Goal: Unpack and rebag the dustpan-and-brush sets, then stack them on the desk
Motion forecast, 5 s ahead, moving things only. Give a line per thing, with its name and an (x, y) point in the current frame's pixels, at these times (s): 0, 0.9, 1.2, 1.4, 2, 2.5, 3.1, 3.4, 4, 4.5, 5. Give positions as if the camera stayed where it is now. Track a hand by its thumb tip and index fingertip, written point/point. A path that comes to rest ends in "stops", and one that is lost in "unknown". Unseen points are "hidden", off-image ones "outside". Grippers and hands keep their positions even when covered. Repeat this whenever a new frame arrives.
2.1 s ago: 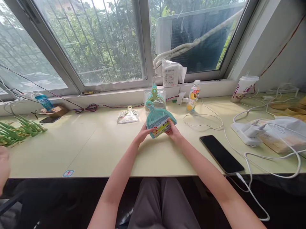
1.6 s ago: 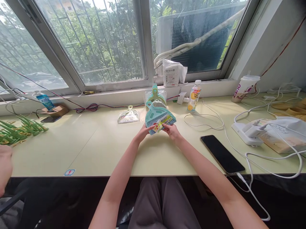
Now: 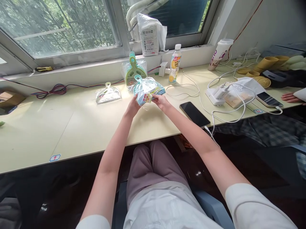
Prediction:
bagged teal dustpan-and-brush set: (149, 90) (144, 90) (145, 91) (140, 94) (136, 97) (136, 96) (142, 91) (141, 91) (132, 93) (134, 97) (138, 96)
left hand: (139, 94)/(143, 93) (138, 96)/(139, 95) (138, 96)/(143, 96) (120, 93)/(135, 91) (123, 96)/(132, 93) (128, 96)/(135, 94) (140, 98)/(137, 93) (138, 99)/(135, 94) (129, 99)/(126, 96) (128, 100)/(129, 99) (133, 104)/(132, 99)
right hand: (151, 95)/(152, 92) (148, 96)/(149, 94) (148, 96)/(150, 94) (145, 98)/(146, 95) (141, 99)/(141, 97) (140, 100)/(140, 97) (146, 97)/(147, 94) (145, 97)/(146, 94) (149, 100)/(147, 98) (147, 98)/(145, 100) (149, 96)/(148, 97)

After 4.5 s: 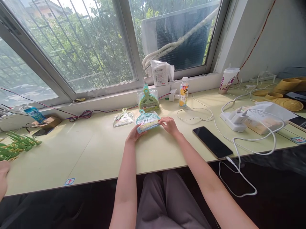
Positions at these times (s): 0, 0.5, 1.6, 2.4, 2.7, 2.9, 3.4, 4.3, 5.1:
bagged teal dustpan-and-brush set: (147, 121) (151, 120) (157, 118) (152, 116) (138, 122) (122, 120) (122, 118) stops
left hand: (141, 124)/(143, 123) (146, 128)/(145, 123) (152, 125)/(154, 126) (144, 126)/(143, 122) (128, 130)/(129, 128) (115, 129)/(114, 127) (115, 124)/(112, 123) (143, 107)/(136, 102) (143, 107)/(140, 106)
right hand: (160, 123)/(158, 124) (162, 121)/(160, 121) (166, 115)/(169, 114) (160, 122)/(161, 116) (152, 130)/(152, 122) (151, 129)/(151, 126) stops

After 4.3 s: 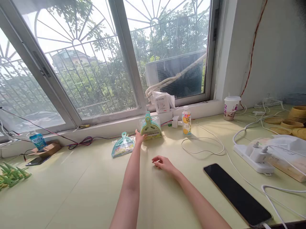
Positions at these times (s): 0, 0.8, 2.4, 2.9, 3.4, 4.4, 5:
green dustpan: (150, 128) (152, 131) (140, 157) (137, 160) (137, 159) (151, 156) (147, 160)
green hand brush with grey bristles: (150, 128) (151, 132) (144, 153) (141, 155) (140, 154) (153, 154) (151, 157)
colourful label card: (152, 133) (154, 137) (148, 160) (146, 163) (145, 160) (159, 159) (157, 159)
clear plastic bag: (150, 127) (152, 130) (142, 155) (140, 158) (139, 156) (152, 154) (147, 158)
left hand: (145, 135)/(138, 130) (145, 135)/(142, 134) (138, 153)/(138, 151) (136, 153)/(137, 152) (133, 154)/(135, 152) (146, 159)/(150, 156) (132, 152)/(134, 151)

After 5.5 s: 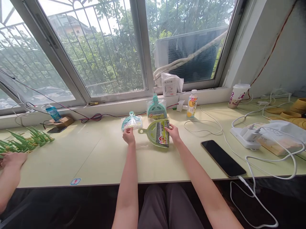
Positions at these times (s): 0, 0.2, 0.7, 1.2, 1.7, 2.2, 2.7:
green dustpan: (157, 133) (163, 128) (158, 128) (153, 133) (159, 136) (163, 141) (154, 137)
green hand brush with grey bristles: (158, 132) (163, 128) (159, 128) (154, 134) (159, 137) (160, 141) (173, 132)
colourful label card: (164, 133) (169, 129) (164, 131) (178, 129) (192, 127) stops
clear plastic bag: (138, 132) (127, 137) (124, 141) stops
left hand: (132, 127)/(132, 128) (127, 129)/(124, 128) (144, 125)/(144, 123) (145, 127)/(147, 129) (151, 128)/(154, 132) (155, 129)/(157, 134) (146, 130)/(147, 134)

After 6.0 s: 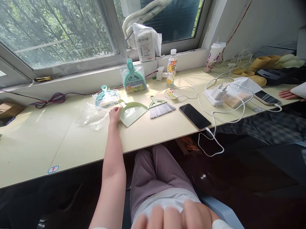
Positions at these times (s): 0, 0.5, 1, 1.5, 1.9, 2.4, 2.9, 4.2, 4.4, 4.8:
green dustpan: (132, 113) (132, 113) (133, 112) (139, 113) (150, 113) (150, 113) (150, 112) (133, 105) stops
green hand brush with grey bristles: (160, 107) (160, 108) (158, 112) (153, 111) (150, 114) (151, 114) (151, 113) (134, 106) (136, 106) (136, 104)
colourful label card: (171, 94) (171, 94) (171, 94) (171, 94) (171, 94) (171, 94) (171, 94) (168, 94) (165, 89) (136, 109)
left hand: (121, 107)/(122, 109) (120, 108)/(121, 109) (121, 107)/(123, 110) (130, 107)/(131, 111) (134, 110)/(136, 105) (135, 112)/(138, 112) (135, 112)/(138, 113) (125, 103)/(128, 103) (127, 103)/(130, 103) (128, 103)/(134, 104)

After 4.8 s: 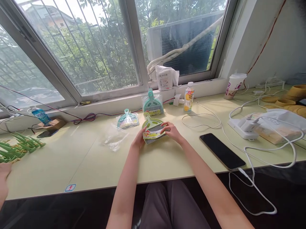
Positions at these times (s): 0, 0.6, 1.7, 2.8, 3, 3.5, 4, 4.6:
colourful label card: (154, 134) (156, 130) (161, 129) (159, 133) (160, 129) stops
clear plastic bag: (115, 138) (115, 138) (123, 139) (140, 122) (138, 117) (143, 110) (129, 116) (136, 114)
left hand: (148, 127)/(152, 127) (148, 130)/(147, 126) (134, 135)/(136, 131) (143, 131)/(149, 126) (141, 128)/(135, 119) (142, 127)/(139, 119) (136, 128)/(127, 119) (141, 131)/(133, 119)
right hand: (167, 132)/(160, 133) (171, 122)/(169, 118) (163, 129)/(164, 126) (160, 132)/(161, 128) (162, 129)/(163, 126) (161, 128)/(162, 125) (164, 127)/(165, 125) (163, 128)/(164, 126)

